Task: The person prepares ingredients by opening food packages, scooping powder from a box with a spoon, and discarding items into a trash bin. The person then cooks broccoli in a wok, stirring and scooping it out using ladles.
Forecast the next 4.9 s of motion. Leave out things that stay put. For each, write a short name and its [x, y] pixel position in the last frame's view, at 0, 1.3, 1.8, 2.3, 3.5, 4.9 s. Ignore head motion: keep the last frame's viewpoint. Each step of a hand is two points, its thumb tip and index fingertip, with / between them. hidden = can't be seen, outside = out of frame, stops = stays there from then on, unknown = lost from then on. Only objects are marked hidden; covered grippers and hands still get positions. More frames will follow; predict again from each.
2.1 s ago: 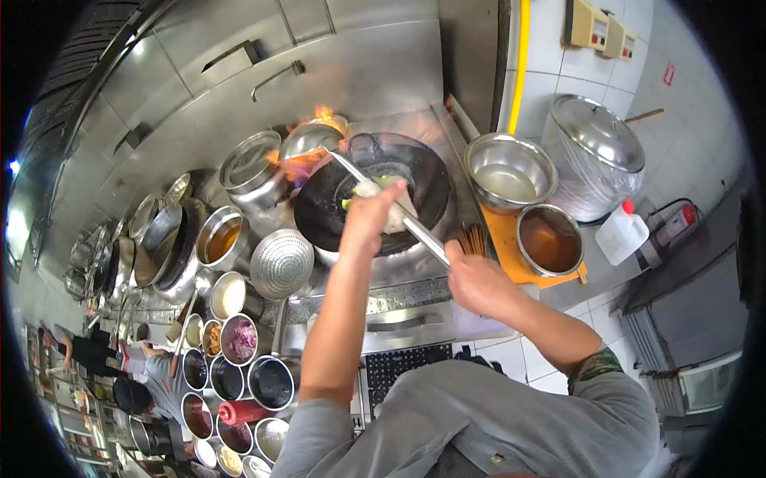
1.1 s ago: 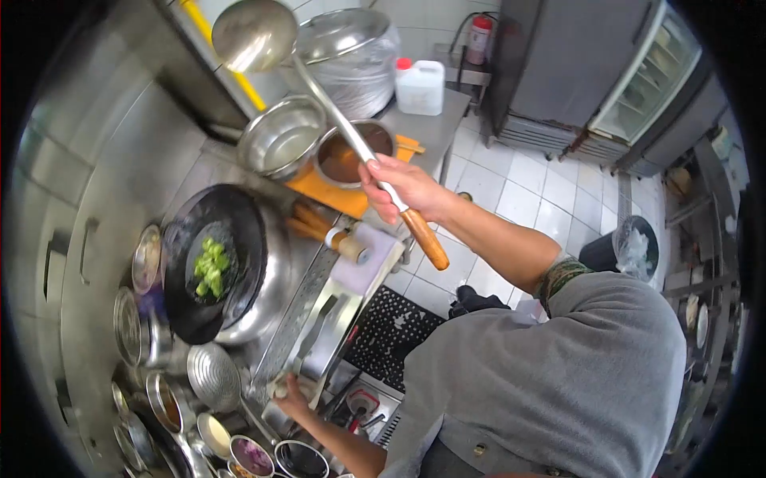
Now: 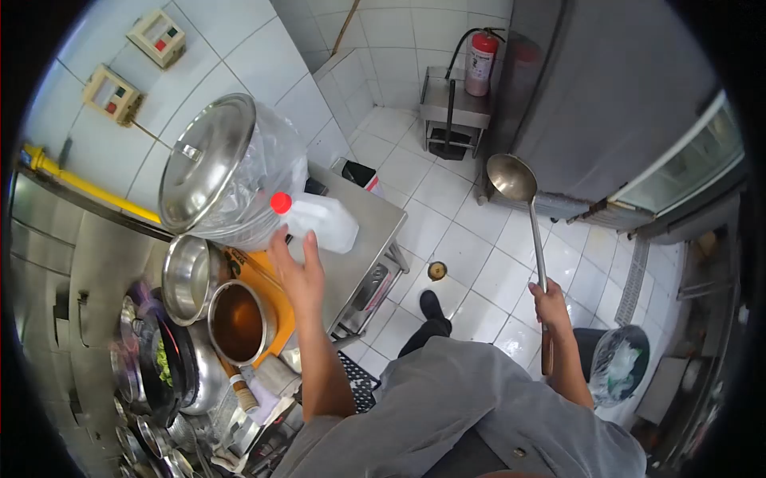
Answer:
long steel ladle with wooden handle: [537, 245] outside outside outside [198, 98] outside
left hand: [314, 237]/[290, 227] [252, 138]/[217, 140] unknown
right hand: [532, 285]/[538, 292] outside unknown

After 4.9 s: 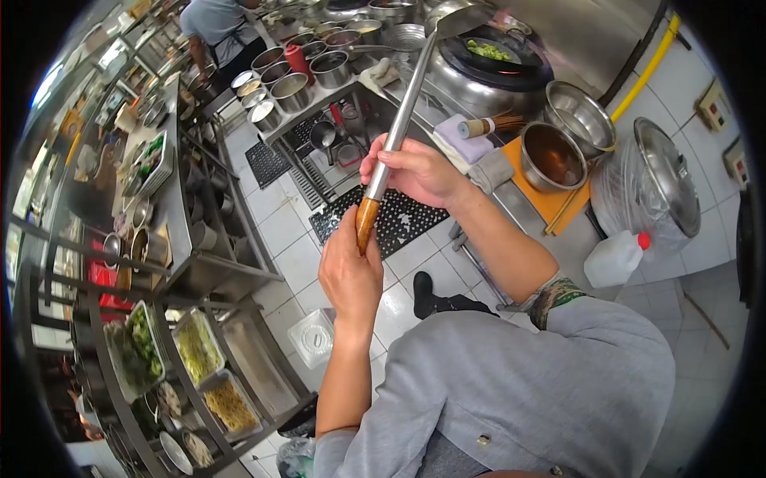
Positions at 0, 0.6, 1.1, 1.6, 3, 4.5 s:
long steel ladle with wooden handle: [407, 105] [359, 47] [325, 18] [471, 3] hidden hidden
orange baking soda box: hidden hidden hidden hidden [85, 69] [70, 130]
left hand: [370, 232]/[354, 208] [353, 133]/[342, 124] [304, 85]/[294, 70] [357, 86]/[363, 58] [204, 57]/[188, 53] [52, 197]/[45, 204]
right hand: [383, 153]/[373, 155] [348, 76]/[339, 74] [310, 37]/[306, 40] [462, 23]/[473, 25] [189, 70]/[179, 68] [74, 133]/[79, 119]

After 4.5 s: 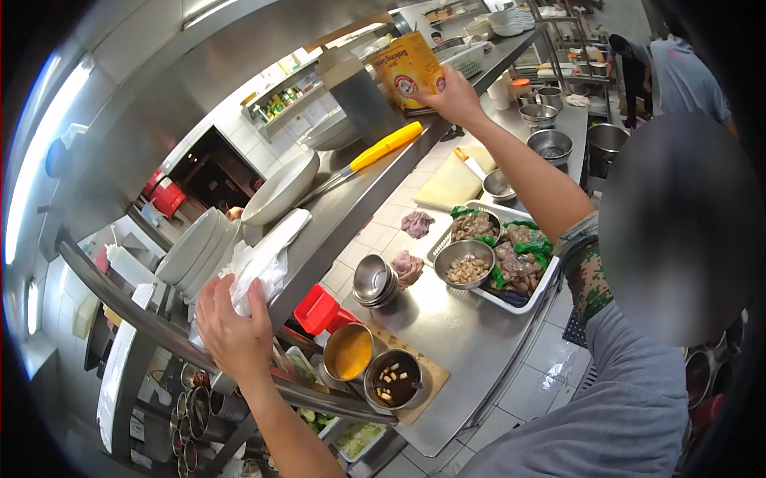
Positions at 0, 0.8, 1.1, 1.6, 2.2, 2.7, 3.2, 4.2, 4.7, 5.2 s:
orange baking soda box: [408, 72] outside outside outside hidden hidden hidden [542, 409] [435, 76] [424, 77]
small metal spoon: hidden [526, 435] outside outside hidden hidden hidden hidden hidden hidden
left hand: [252, 286]/[228, 280] outside/[494, 449] outside outside unknown
right hand: [414, 96]/[438, 73] outside/[531, 443] outside unknown

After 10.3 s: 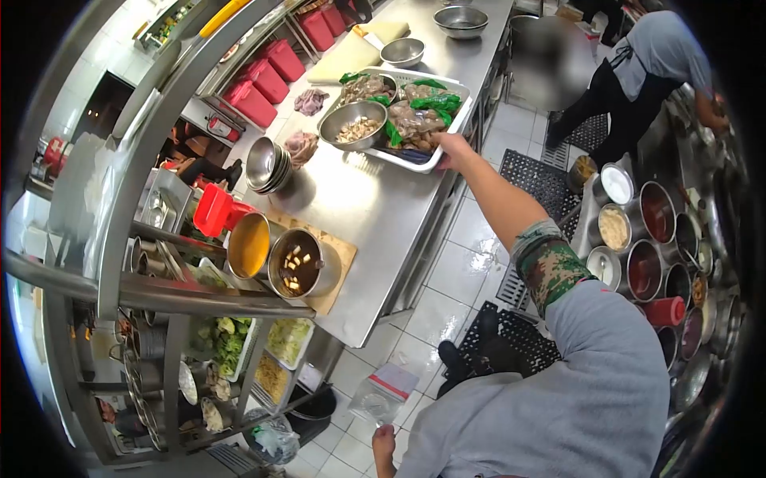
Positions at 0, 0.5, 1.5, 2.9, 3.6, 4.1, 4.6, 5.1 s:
white plastic basket of mushrooms: [397, 116] [421, 164] [448, 242] [425, 369] [388, 363] [379, 391] stops
small steel mixing bowl: [353, 125] [372, 179] [318, 187] hidden hidden hidden [406, 142] hidden
left hand: [388, 425]/[390, 426] [364, 240]/[354, 239] [318, 184]/[321, 187] [387, 414]/[388, 410] [357, 403]/[355, 404] [394, 431]/[392, 432] [409, 395]/[407, 396] [440, 375]/[436, 378]
right hand: [431, 136]/[432, 139] [466, 199]/[464, 193] [516, 301]/[513, 279] [457, 341]/[456, 334] [413, 352]/[411, 341] [379, 156]/[375, 140] [417, 177]/[422, 165] [645, 448]/[655, 440]

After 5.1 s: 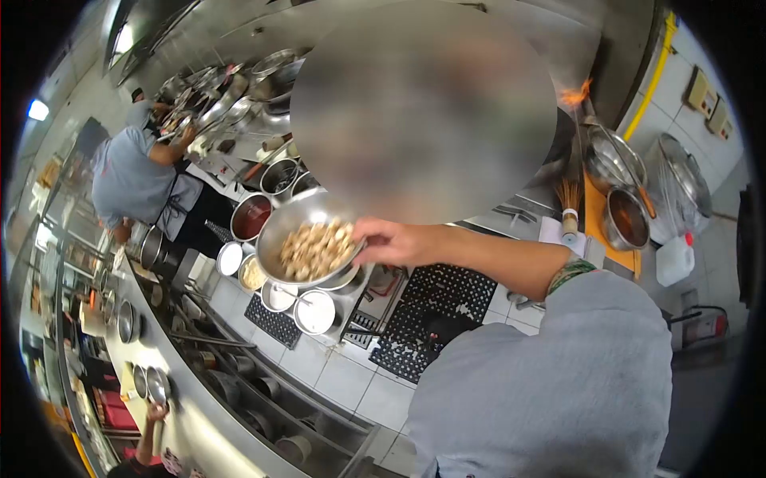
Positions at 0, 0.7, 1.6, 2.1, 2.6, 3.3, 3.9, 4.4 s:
small steel mixing bowl: [311, 240] [465, 443] outside outside outside outside [457, 456] [357, 434]
left hand: [395, 427]/[400, 430] [489, 443]/[476, 431] outside outside outside outside [474, 463]/[467, 459] [376, 445]/[368, 441]
right hand: [359, 268]/[360, 248] [482, 407]/[474, 417] [468, 393]/[472, 387] [520, 450]/[515, 448] [539, 446]/[536, 441] [550, 388]/[550, 388] [545, 327]/[545, 326] [490, 307]/[491, 309]

